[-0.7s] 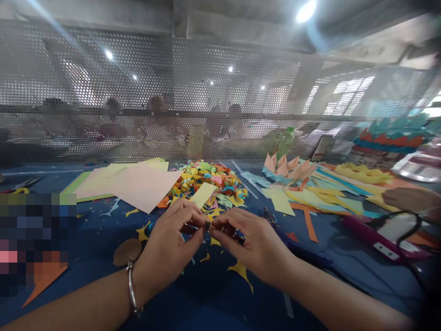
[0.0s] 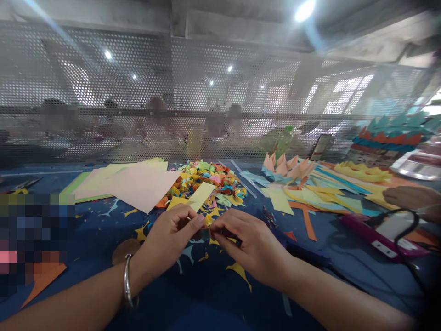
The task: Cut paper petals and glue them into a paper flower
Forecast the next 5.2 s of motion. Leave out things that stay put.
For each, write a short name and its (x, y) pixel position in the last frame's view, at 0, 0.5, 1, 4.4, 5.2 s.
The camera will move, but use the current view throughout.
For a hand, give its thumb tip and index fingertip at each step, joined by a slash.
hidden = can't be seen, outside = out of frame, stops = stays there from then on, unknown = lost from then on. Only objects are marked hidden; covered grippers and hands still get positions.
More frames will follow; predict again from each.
left hand: (205, 218)/(203, 230) (206, 222)/(206, 236) (204, 230)/(205, 244) (210, 226)/(208, 220) (208, 233)/(211, 232)
right hand: (219, 232)/(213, 238) (220, 236)/(212, 242) (218, 241)/(206, 240) (222, 230)/(217, 228) (220, 232)/(214, 231)

